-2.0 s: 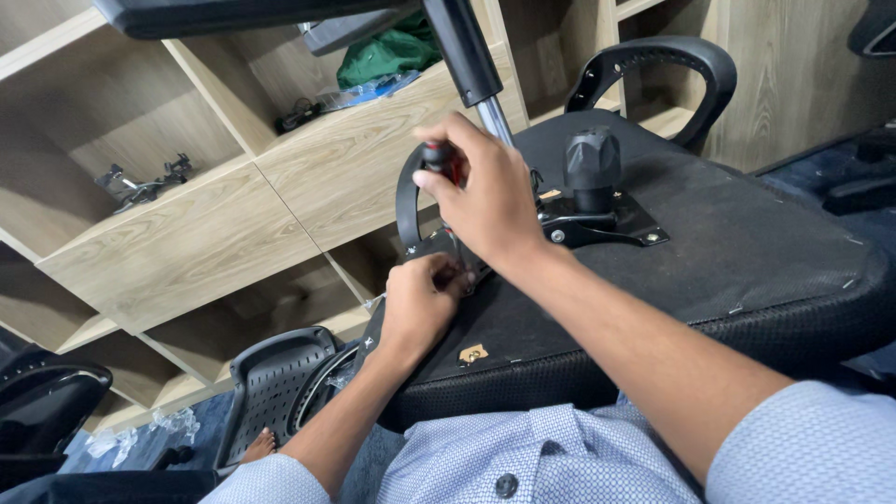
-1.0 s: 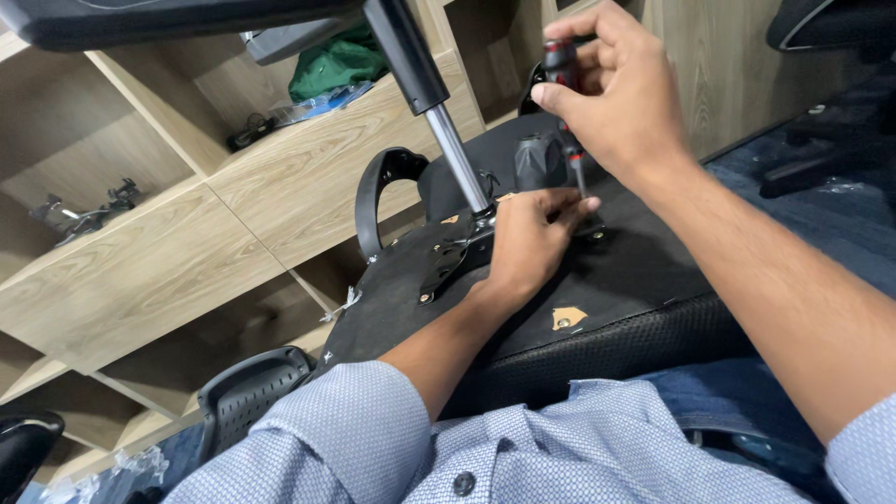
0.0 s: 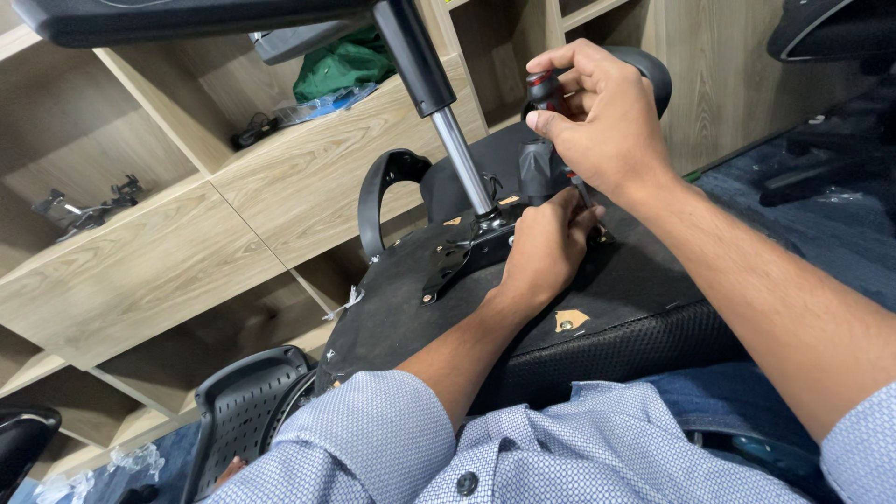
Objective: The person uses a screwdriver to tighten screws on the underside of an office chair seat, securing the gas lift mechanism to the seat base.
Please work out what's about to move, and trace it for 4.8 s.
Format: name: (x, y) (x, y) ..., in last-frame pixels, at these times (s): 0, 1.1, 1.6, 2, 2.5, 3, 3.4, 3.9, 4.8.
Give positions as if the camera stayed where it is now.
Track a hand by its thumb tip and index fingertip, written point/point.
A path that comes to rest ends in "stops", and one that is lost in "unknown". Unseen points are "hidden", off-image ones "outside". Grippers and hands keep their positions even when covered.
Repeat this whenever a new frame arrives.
red and black screwdriver: (559, 143) (568, 135) (562, 134) (563, 126) (571, 122) (576, 122) (570, 119) (567, 126) (570, 127)
left hand: (598, 209)/(583, 222) (609, 242)/(592, 235) (608, 241)/(597, 227) (602, 237)/(596, 221) (609, 237)/(598, 217) (607, 239)/(598, 219) stops
right hand: (534, 118)/(535, 71) (542, 106)/(548, 80) (523, 109)/(538, 96) (527, 106)/(553, 91) (536, 95)/(543, 87) (547, 93)/(548, 86) (545, 95)/(553, 70) (533, 111)/(548, 91) (538, 105)/(555, 93)

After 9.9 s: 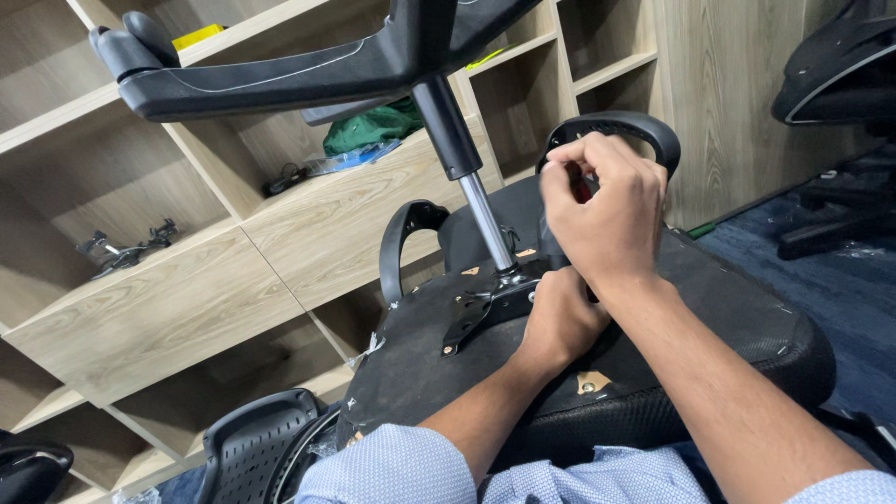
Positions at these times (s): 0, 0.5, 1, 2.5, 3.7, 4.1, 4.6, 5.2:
right hand: (553, 162)/(559, 168) (552, 167)/(556, 165) (560, 163)/(562, 154) (550, 173)/(560, 167) (562, 164)/(576, 145) (547, 168)/(564, 158) (540, 167)/(562, 163) (539, 166)/(552, 159)

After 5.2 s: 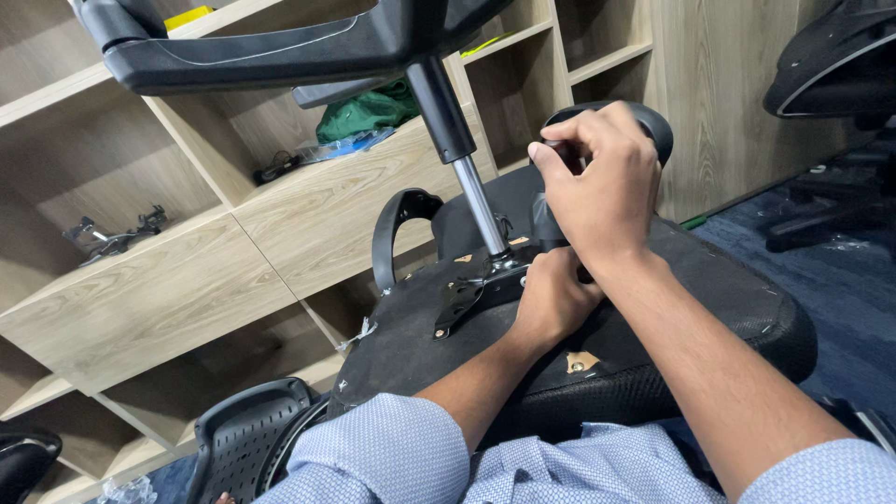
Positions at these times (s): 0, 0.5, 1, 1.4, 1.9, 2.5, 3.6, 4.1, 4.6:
right hand: (536, 147)/(550, 141) (544, 142)/(563, 138) (540, 147)/(560, 145) (548, 140)/(547, 135) (553, 137)/(559, 118) (558, 138)/(567, 121) (556, 133)/(558, 122) (553, 140)/(564, 133) (544, 142)/(564, 141)

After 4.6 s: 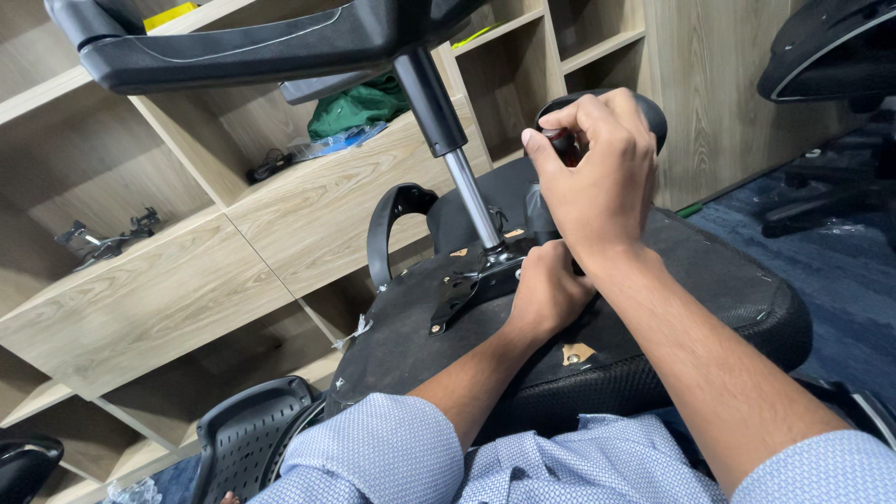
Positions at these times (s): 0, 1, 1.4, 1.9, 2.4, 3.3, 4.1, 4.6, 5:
right hand: (531, 135)/(552, 134) (549, 127)/(549, 127) (545, 132)/(548, 126) (538, 136)/(556, 137) (533, 144)/(551, 134) (532, 142)/(543, 136) (537, 136)/(542, 129) (528, 137)/(544, 138) (519, 144)/(538, 139)

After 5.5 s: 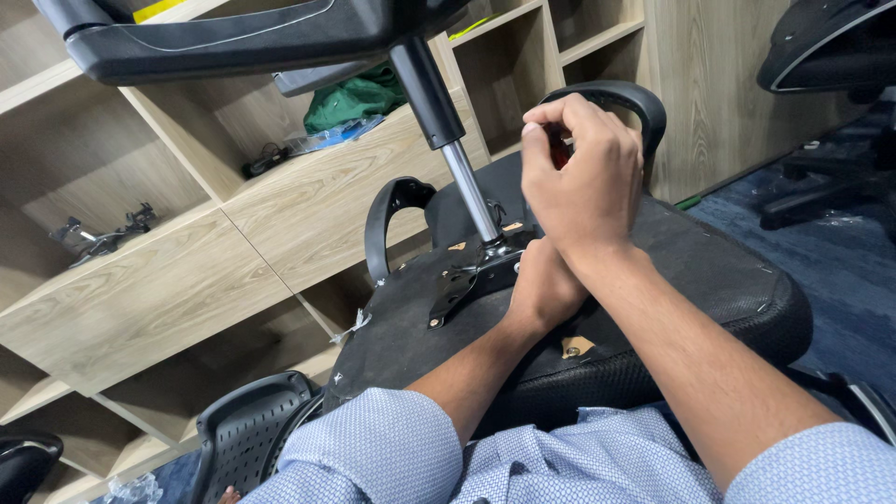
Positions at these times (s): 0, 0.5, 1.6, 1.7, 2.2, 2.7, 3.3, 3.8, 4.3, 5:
right hand: (532, 125)/(532, 126) (528, 126)/(531, 118) (530, 132)/(538, 124) (534, 132)/(536, 123) (539, 124)/(547, 124) (533, 129)/(545, 124) (522, 140)/(534, 129) (525, 133)/(545, 130) (534, 133)/(553, 126) (535, 124)/(553, 121)

